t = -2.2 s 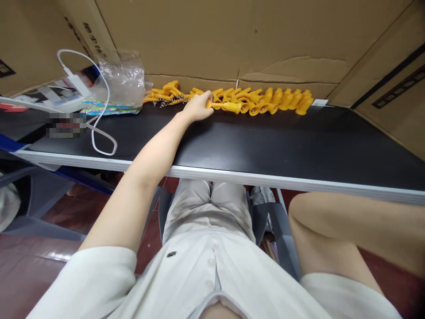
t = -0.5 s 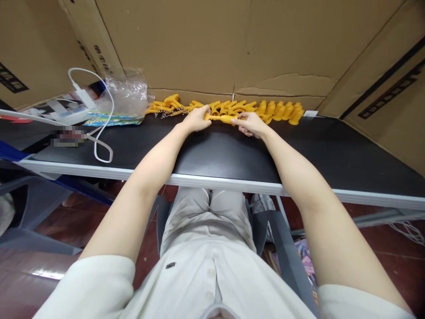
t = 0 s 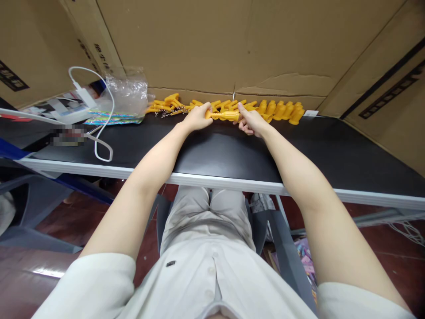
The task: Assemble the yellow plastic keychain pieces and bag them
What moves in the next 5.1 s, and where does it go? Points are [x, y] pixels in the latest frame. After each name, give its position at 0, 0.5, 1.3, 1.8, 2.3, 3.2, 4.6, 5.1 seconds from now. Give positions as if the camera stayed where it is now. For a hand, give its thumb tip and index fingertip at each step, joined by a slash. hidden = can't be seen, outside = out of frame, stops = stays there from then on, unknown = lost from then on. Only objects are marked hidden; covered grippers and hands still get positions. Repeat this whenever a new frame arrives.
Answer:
yellow plastic T-handle and cone assembly: [224, 115] [224, 116] [225, 116] [224, 116] [224, 117] hidden [247, 109] [247, 109]
left hand: [209, 122]/[212, 114] [212, 121]/[212, 113] [215, 121]/[212, 115] [212, 122]/[212, 115] [211, 122]/[211, 115] [204, 120]/[205, 98] [206, 121]/[208, 105] [205, 122]/[209, 106]
right hand: [230, 99]/[232, 118] [227, 115]/[235, 115] [229, 115]/[236, 116] [229, 112]/[237, 116] [232, 108]/[237, 117] unknown

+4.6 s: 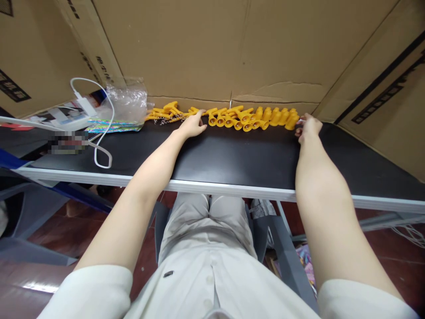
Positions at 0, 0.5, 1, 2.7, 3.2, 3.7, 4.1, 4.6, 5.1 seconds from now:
yellow plastic T-handle with chain: hidden hidden hidden hidden [200, 121] [197, 130] [198, 123] [203, 125] [203, 124]
yellow plastic cone sleeve: hidden hidden hidden [282, 121] [281, 122] [281, 122] [248, 111] [232, 125] [233, 124]
left hand: [203, 127]/[206, 112] [203, 128]/[206, 112] [204, 127]/[206, 117] [171, 107]/[171, 104] [205, 126]/[206, 124] [198, 133]/[192, 132] [195, 131]/[198, 120] [198, 132]/[200, 122] [197, 132]/[200, 123]
right hand: [305, 118]/[302, 117] [288, 124]/[295, 118] [282, 127]/[288, 123] [273, 129]/[280, 123] [274, 129]/[281, 124] [277, 124]/[286, 119] [248, 117]/[245, 108] [231, 130]/[230, 124] [233, 129]/[231, 122]

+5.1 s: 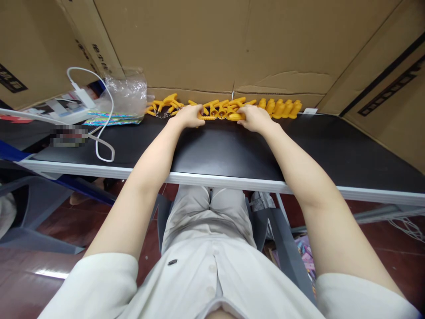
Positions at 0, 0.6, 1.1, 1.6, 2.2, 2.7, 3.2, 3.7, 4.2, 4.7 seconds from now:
yellow plastic cone sleeve: [236, 117] [231, 114] [232, 112] [232, 113] [231, 113] stops
left hand: [199, 125]/[202, 116] [205, 121]/[209, 111] [207, 119]/[209, 114] [207, 119]/[210, 112] [207, 119]/[210, 111] [206, 119]/[209, 111] [208, 119]/[211, 111] stops
right hand: [235, 122]/[233, 115] [228, 121]/[226, 113] [224, 120]/[227, 109] [230, 99]/[236, 115] [230, 101]/[235, 114] [227, 115]/[236, 115] [229, 97]/[229, 117] [232, 95]/[231, 118] [226, 116]/[234, 112] [226, 109]/[233, 114]

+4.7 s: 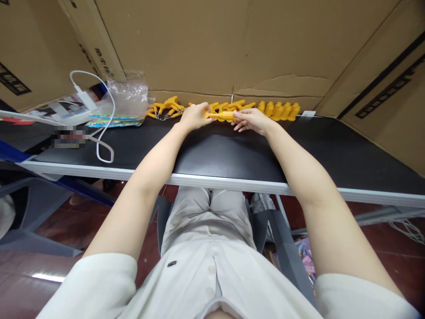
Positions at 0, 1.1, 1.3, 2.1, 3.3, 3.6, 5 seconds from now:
yellow plastic T-handle with chain: [210, 115] [211, 115] [218, 99] [245, 87] [240, 105] [240, 105] hidden
yellow plastic cone sleeve: [228, 116] [229, 114] [240, 100] [254, 98] [248, 112] [248, 112] hidden
left hand: [210, 121]/[208, 113] [211, 121]/[211, 111] [212, 118]/[214, 93] [208, 118]/[213, 107] [209, 120]/[213, 111] [209, 120]/[213, 111] [191, 116]/[189, 104]
right hand: [226, 111]/[232, 116] [229, 104]/[232, 113] [241, 90]/[239, 101] [246, 103]/[247, 92] [271, 122]/[266, 108] [273, 117]/[269, 108] [277, 119]/[276, 120]

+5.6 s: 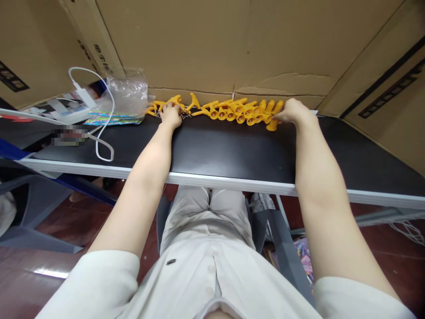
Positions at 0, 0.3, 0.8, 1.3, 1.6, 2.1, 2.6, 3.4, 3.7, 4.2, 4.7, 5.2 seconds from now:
yellow plastic T-handle with chain: hidden hidden hidden hidden [187, 116] [198, 117] [197, 105] [209, 123] [214, 118] [213, 116] [212, 113] [212, 112]
yellow plastic cone sleeve: [273, 124] [267, 125] [256, 126] [255, 126] [254, 126] [253, 124] [252, 126] [240, 121] [236, 117] [234, 112] [232, 114] [231, 112]
left hand: [191, 110]/[184, 115] [182, 117]/[184, 116] [180, 116]/[183, 114] [167, 83]/[171, 87] [194, 88]/[191, 93] [199, 114]/[197, 114] [195, 110]/[197, 106] [206, 127]/[211, 124] [214, 123]/[215, 120] [213, 121]/[214, 119] [208, 117]/[213, 113] [209, 117]/[212, 109]
right hand: [274, 119]/[278, 121] [268, 121]/[271, 123] [255, 122]/[259, 124] [253, 125]/[257, 123] [252, 125]/[256, 122] [244, 130]/[252, 123] [242, 132]/[251, 125] [239, 127]/[242, 123] [232, 124]/[235, 118] [230, 118]/[231, 113] [228, 120]/[230, 110] [221, 119]/[231, 105]

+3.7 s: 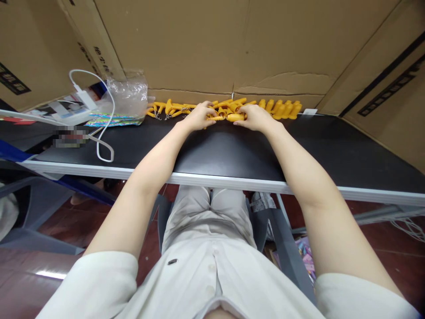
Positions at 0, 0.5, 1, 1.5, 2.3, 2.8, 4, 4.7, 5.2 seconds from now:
left hand: [213, 123]/[215, 120] [213, 121]/[213, 119] [208, 117]/[213, 113] [209, 117]/[211, 109] stops
right hand: [232, 124]/[235, 118] [230, 118]/[231, 113] [228, 120]/[229, 109] [221, 119]/[230, 105] [226, 112]/[235, 113] [234, 94]/[229, 119] [229, 98]/[229, 113] [225, 109]/[232, 114] [236, 91]/[233, 105]

